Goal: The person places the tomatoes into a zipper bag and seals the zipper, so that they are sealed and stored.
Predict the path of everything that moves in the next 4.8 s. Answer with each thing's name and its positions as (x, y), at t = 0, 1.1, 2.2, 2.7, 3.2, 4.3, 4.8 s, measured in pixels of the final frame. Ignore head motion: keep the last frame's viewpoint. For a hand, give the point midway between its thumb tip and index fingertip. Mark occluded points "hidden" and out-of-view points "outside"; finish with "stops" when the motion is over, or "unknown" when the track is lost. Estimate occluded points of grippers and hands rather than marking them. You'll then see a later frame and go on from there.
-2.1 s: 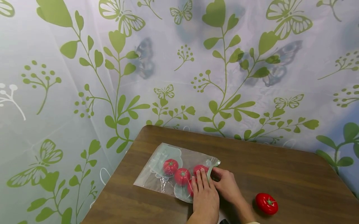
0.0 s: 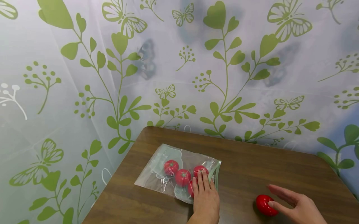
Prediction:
red tomato: (266, 205) (268, 205) (266, 189) (259, 185) (244, 179) (221, 178) (218, 178)
right hand: (272, 194) (274, 206) (269, 191) (262, 187) (247, 182) (224, 180) (220, 181)

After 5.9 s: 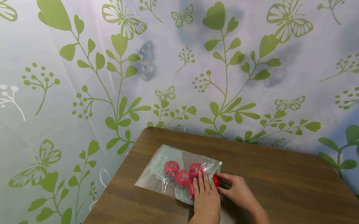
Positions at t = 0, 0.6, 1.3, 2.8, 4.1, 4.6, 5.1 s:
red tomato: (214, 181) (212, 180) (207, 178) (196, 175) hidden (200, 177) (200, 177)
left hand: (218, 194) (218, 194) (217, 191) (216, 188) (221, 171) (217, 154) (216, 157)
right hand: (217, 182) (216, 181) (212, 180) (212, 180) (231, 206) unknown

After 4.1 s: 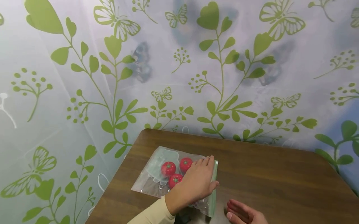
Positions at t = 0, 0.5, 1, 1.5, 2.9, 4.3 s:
clear zipper bag: (175, 177) (178, 179) (179, 179) (179, 179) (200, 193) (219, 186)
red tomato: hidden (198, 177) (198, 177) (199, 178) (211, 184) (222, 182)
red tomato: (186, 164) hidden hidden hidden (196, 181) (206, 182)
red tomato: (168, 169) (168, 169) (168, 169) (168, 166) (182, 192) (206, 200)
red tomato: (175, 181) (175, 181) (175, 181) hidden (197, 200) (225, 199)
red tomato: (190, 193) (190, 193) (190, 193) (191, 194) (216, 206) (239, 192)
left hand: (219, 171) (215, 154) (214, 157) (210, 163) (208, 158) (207, 150)

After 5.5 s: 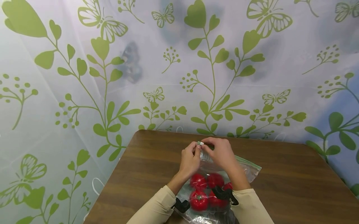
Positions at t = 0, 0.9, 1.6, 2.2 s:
right hand: (205, 144) (206, 146) (226, 155) (251, 166)

